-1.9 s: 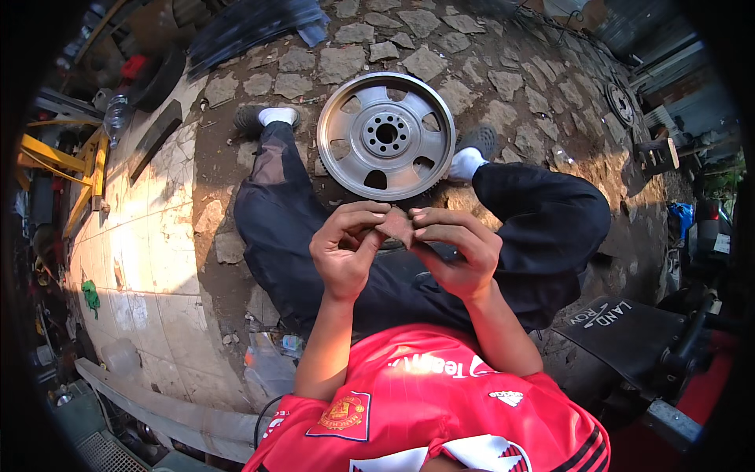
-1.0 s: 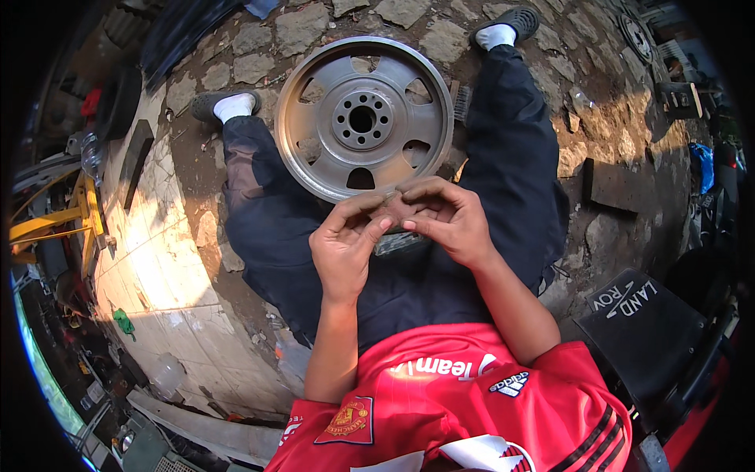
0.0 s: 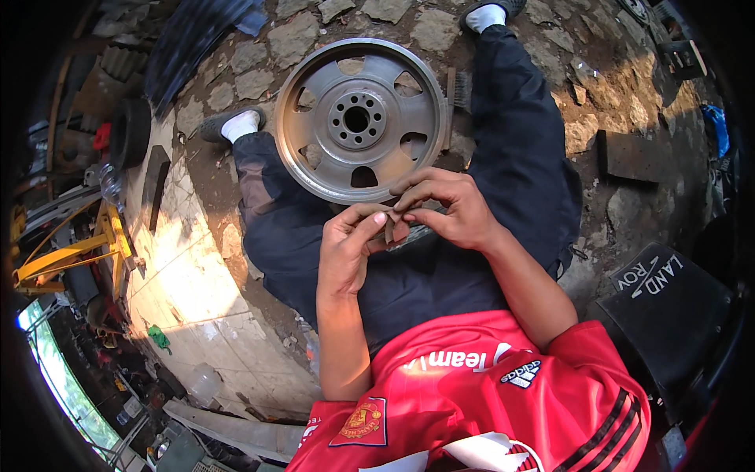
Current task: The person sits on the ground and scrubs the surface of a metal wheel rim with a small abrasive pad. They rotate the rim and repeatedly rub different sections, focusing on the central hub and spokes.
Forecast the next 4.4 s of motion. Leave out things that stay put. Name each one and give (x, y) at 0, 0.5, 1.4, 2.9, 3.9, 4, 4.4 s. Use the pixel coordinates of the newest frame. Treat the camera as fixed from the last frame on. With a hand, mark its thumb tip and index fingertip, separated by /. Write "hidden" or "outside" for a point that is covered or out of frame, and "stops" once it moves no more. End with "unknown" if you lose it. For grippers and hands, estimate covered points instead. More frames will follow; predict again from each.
small brown abrasive pad: (394, 225) (399, 220) (406, 205) (419, 189) (418, 210) (418, 212) (417, 194)
left hand: (378, 212)/(390, 210) (379, 209)/(387, 209) (391, 215)/(381, 194) (398, 198)/(401, 191) (414, 223)/(406, 208) (414, 222)/(405, 208) (408, 206)/(401, 198)
right hand: (411, 219)/(399, 204) (408, 220)/(417, 206) (403, 205)/(400, 184) (408, 195)/(404, 178) (432, 205)/(415, 191) (433, 205)/(415, 192) (427, 198)/(420, 175)

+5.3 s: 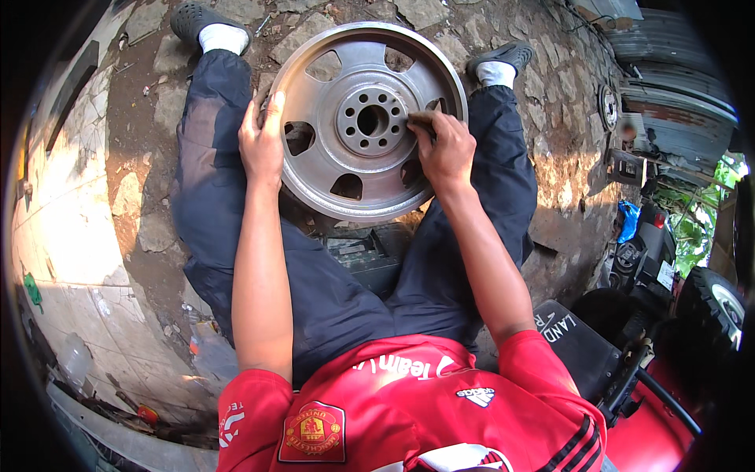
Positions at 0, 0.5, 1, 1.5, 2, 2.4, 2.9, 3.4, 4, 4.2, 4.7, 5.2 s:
small brown abrasive pad: (420, 119) (419, 132) (417, 123) (416, 129) (417, 125) (412, 138) (418, 127) (417, 124) (420, 125) (409, 139) (422, 117) (420, 124)
right hand: (413, 128)/(416, 121) (412, 138)/(417, 134) (412, 134)/(413, 129) (413, 133)/(412, 127) (412, 133)/(413, 127) (409, 141)/(410, 136) (412, 133)/(414, 127) (412, 133)/(414, 127) (410, 129)/(416, 123) (407, 139)/(411, 134) (409, 124)/(416, 119) (403, 127)/(412, 124)

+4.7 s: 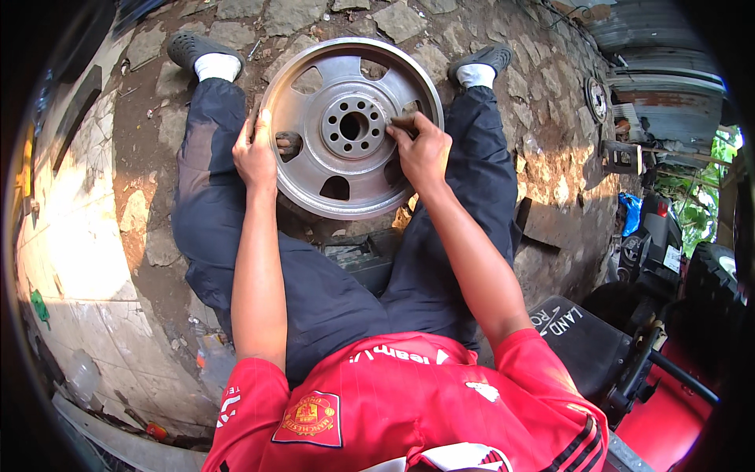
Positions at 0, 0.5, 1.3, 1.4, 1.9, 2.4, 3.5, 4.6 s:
small brown abrasive pad: (402, 122) (400, 128) (396, 136) (397, 124) (398, 131) (399, 123) (394, 108) (393, 103)
right hand: (391, 130)/(397, 124) (385, 132)/(394, 129) (384, 137)/(392, 133) (385, 126)/(392, 122) (383, 133)/(392, 130) (387, 126)/(395, 121) (381, 118)/(390, 112) (388, 113)/(390, 101)

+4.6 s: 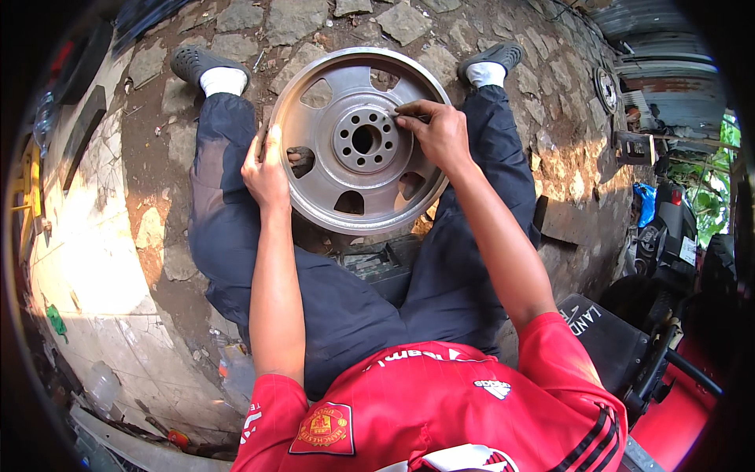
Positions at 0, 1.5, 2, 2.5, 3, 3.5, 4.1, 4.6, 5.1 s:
small brown abrasive pad: (406, 111) (402, 116) (406, 126) (402, 113) (404, 116) (406, 126) (409, 138) (403, 156) (414, 144)
left hand: (273, 126)/(278, 126) (272, 127)/(274, 127) (272, 126)/(273, 126) (269, 127)/(271, 126) (269, 125)/(267, 125) (270, 125)/(259, 128) (269, 123)/(257, 128) (272, 124)/(260, 129) (272, 123)/(266, 130)
right hand: (401, 121)/(402, 108) (399, 127)/(395, 116) (405, 132)/(400, 122) (401, 121)/(398, 110) (402, 124)/(400, 115) (401, 136)/(403, 128) (403, 146)/(407, 140) (398, 162)/(404, 157) (403, 150)/(411, 147)

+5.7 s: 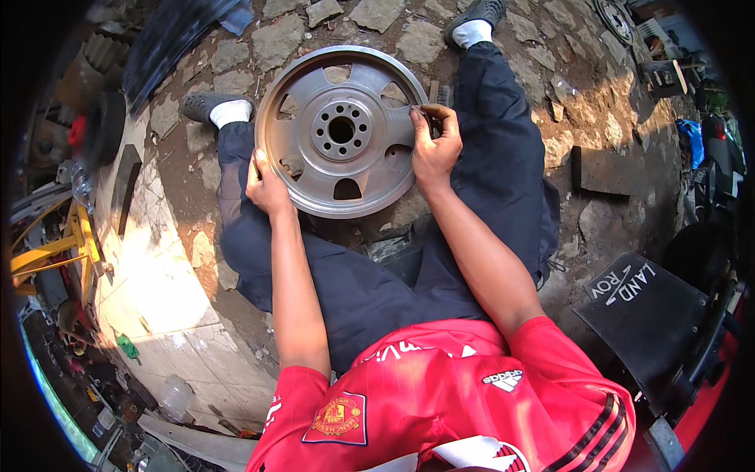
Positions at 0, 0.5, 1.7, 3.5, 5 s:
round metal wheel rim (flywheel): (341, 131) (335, 129) (354, 136) (364, 145) (363, 140)
small brown abrasive pad: (421, 111) (409, 93) (420, 59) (400, 121) (385, 109)
left hand: (258, 151)/(263, 149) (253, 167)/(262, 163) (323, 217)/(319, 214) (294, 123)/(277, 102) (287, 125)/(274, 102)
right hand: (414, 112)/(425, 109) (402, 95)/(410, 89) (415, 60)/(422, 54) (397, 127)/(396, 117) (386, 116)/(380, 106)

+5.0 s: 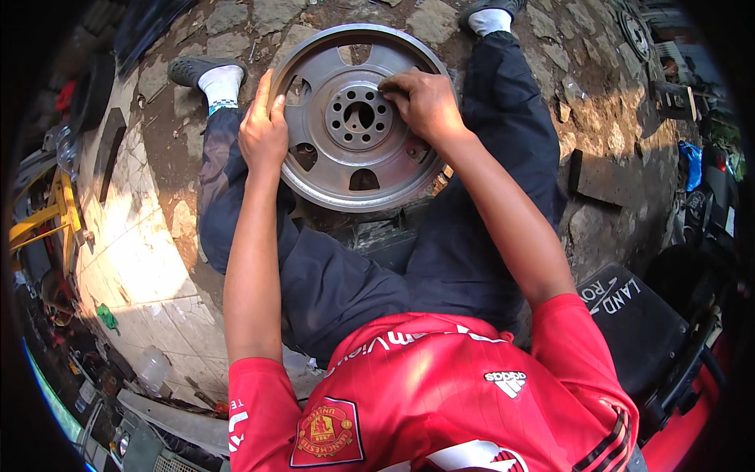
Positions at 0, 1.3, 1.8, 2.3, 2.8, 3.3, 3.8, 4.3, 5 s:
small brown abrasive pad: (388, 87) (376, 75) (385, 78) (382, 82) (396, 85) (411, 96) (412, 98) (411, 92) (407, 100)
left hand: (278, 95)/(267, 69) (289, 96)/(274, 66) (287, 95)/(273, 65) (283, 95)/(269, 66) (290, 98)/(270, 69) (296, 97)/(275, 69) (296, 95)/(275, 68) (293, 97)/(274, 71) (293, 102)/(273, 72)
right hand: (388, 94)/(383, 83) (374, 81)/(369, 72) (384, 86)/(379, 75) (380, 87)/(376, 79) (392, 92)/(391, 79) (404, 104)/(407, 91) (406, 105)/(406, 95) (404, 97)/(407, 86) (404, 107)/(403, 96)

